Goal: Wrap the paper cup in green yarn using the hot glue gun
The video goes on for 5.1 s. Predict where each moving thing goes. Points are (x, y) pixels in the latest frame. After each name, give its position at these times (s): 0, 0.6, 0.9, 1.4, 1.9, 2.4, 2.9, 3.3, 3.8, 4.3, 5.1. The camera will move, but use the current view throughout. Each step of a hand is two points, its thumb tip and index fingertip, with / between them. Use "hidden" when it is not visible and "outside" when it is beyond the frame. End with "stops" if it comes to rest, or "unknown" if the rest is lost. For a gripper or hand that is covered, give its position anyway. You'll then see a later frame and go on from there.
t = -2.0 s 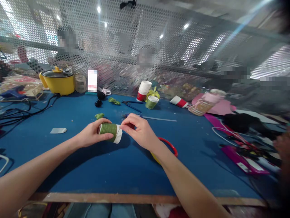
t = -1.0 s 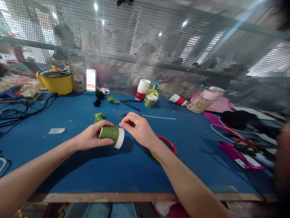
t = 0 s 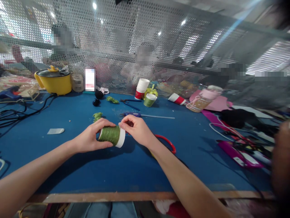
paper cup wrapped in green yarn: (112, 136) (111, 136) (110, 136) (109, 135) (107, 133) (101, 122) (99, 120) (97, 117) (92, 111) (89, 107) (103, 126)
green yarn bundle: (97, 116) (97, 116) (97, 116) (97, 116) (97, 116) hidden hidden hidden (99, 125) (95, 125) (99, 108)
left hand: (112, 144)/(115, 127) (113, 137)/(113, 124) (113, 138)/(114, 127) (113, 138)/(113, 126) (110, 136)/(111, 126) (103, 126)/(103, 116) (101, 124)/(101, 113) (102, 120)/(99, 109) (95, 114)/(91, 103) (91, 111)/(86, 99) (106, 131)/(106, 117)
right hand: (119, 123)/(121, 126) (116, 127)/(118, 129) (115, 128)/(117, 130) (115, 127)/(119, 130) (112, 129)/(116, 131) (114, 136)/(118, 142) (131, 117)/(130, 117) (107, 141)/(105, 125) (117, 133)/(115, 131) (100, 133)/(98, 126) (136, 118)/(138, 119)

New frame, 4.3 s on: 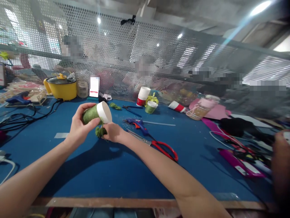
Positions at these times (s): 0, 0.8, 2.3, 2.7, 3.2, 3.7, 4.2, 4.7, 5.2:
paper cup wrapped in green yarn: (97, 114) (109, 132) stops
green yarn bundle: (101, 131) (105, 114) stops
blue hot glue gun: (137, 123) (136, 122) (134, 131) (134, 131) (134, 130) (136, 129) (135, 129) (133, 132) (134, 130)
left hand: (99, 118)/(94, 106) (111, 136)/(112, 123) (109, 133)/(109, 124) (109, 134)/(110, 124) (109, 135)/(111, 124) (109, 137)/(113, 126) (109, 137)/(112, 126) (109, 135)/(110, 124) (109, 135)/(110, 124)
right hand: (103, 139)/(102, 131) (139, 125)/(141, 125) (133, 137)/(137, 142) (133, 136)/(136, 142) (133, 136)/(136, 142) (134, 134)/(138, 141) (134, 135)/(136, 141) (133, 138)/(135, 143) (133, 137)/(137, 143)

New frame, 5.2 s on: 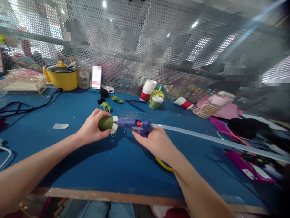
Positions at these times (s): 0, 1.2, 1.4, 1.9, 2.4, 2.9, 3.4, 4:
paper cup wrapped in green yarn: (107, 124) (111, 126) (111, 126) (110, 125) (109, 125) (109, 123) (112, 131) (114, 137)
blue hot glue gun: (137, 125) (139, 122) (139, 122) (145, 112) (139, 117) (144, 118) stops
left hand: (109, 129)/(111, 117) (110, 132)/(114, 121) (110, 132)/(113, 120) (110, 130)/(111, 119) (110, 129)/(110, 118) (110, 127)/(110, 116) (112, 135)/(114, 124) (115, 141)/(117, 130)
right hand: (135, 132)/(139, 138) (136, 129)/(141, 136) (136, 128)/(141, 136) (140, 117)/(143, 120) (141, 119)/(143, 121) (116, 135)/(118, 132) (124, 127)/(125, 131) (123, 127)/(126, 131)

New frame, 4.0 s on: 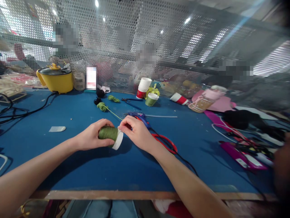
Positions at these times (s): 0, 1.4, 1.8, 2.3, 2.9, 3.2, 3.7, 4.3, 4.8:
paper cup wrapped in green yarn: (111, 136) (112, 138) (112, 140) (112, 139) (114, 142) (115, 145) (117, 157) (115, 158) (105, 143)
green yarn bundle: (102, 107) (102, 107) (102, 107) (102, 107) (102, 107) (102, 107) (103, 110) (104, 109) (115, 100)
left hand: (112, 140)/(113, 129) (118, 142)/(115, 130) (117, 146)/(115, 133) (117, 142)/(116, 133) (116, 148)/(120, 133) (116, 152)/(122, 133) (116, 168)/(127, 145) (113, 167)/(122, 147) (110, 131)/(112, 119)
right hand: (119, 126)/(122, 129) (115, 129)/(120, 133) (114, 130)/(121, 133) (113, 130)/(121, 133) (120, 117)/(117, 120) (107, 105)/(104, 110) (107, 108)/(105, 107) (110, 111)/(106, 110) (120, 101)/(121, 101)

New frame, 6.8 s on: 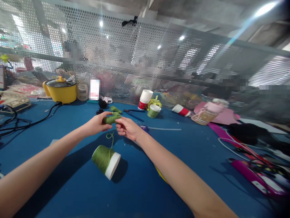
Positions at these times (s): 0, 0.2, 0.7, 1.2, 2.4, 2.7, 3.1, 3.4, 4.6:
green yarn bundle: (112, 118) (114, 117) (114, 117) (104, 121) (111, 121) (98, 106) (91, 103) (106, 107) (99, 110)
left hand: (113, 126)/(112, 117) (111, 122)/(109, 119) (110, 121)/(108, 118) (97, 117)/(94, 114) (103, 117)/(101, 115) (93, 109)/(89, 108) (85, 108)/(83, 105) (98, 110)/(97, 107) (92, 110)/(90, 107)
right hand: (115, 120)/(119, 121) (117, 120)/(121, 120) (116, 120)/(120, 121) (121, 115)/(123, 120) (110, 122)/(110, 123) (121, 114)/(119, 118) (126, 110)/(125, 113) (115, 119)/(114, 114) (128, 107)/(127, 108)

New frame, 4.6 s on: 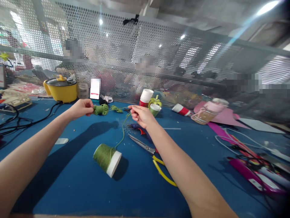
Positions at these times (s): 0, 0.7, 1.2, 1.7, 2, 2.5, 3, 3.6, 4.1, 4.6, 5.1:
green yarn bundle: (101, 110) (82, 99) (108, 107) (88, 105) (95, 103) (90, 101) (92, 102) (108, 110) (94, 107) (104, 99) (106, 94)
left hand: (93, 110)/(91, 106) (77, 102)/(75, 101) (98, 108)/(97, 106) (82, 106)/(81, 105) (88, 106)/(87, 104) (84, 104)/(82, 102) (84, 105)/(83, 103) (98, 112)/(96, 109) (87, 109)/(86, 108) (97, 101)/(95, 100) (100, 97)/(99, 94)
right hand: (130, 107)/(129, 108) (137, 110)/(137, 108) (116, 112)/(114, 113) (152, 98)/(149, 98) (123, 110)/(124, 108) (135, 95)/(134, 99) (118, 105)/(119, 113) (106, 116)/(107, 116) (133, 102)/(131, 106) (127, 134)/(121, 131) (121, 106)/(120, 105)

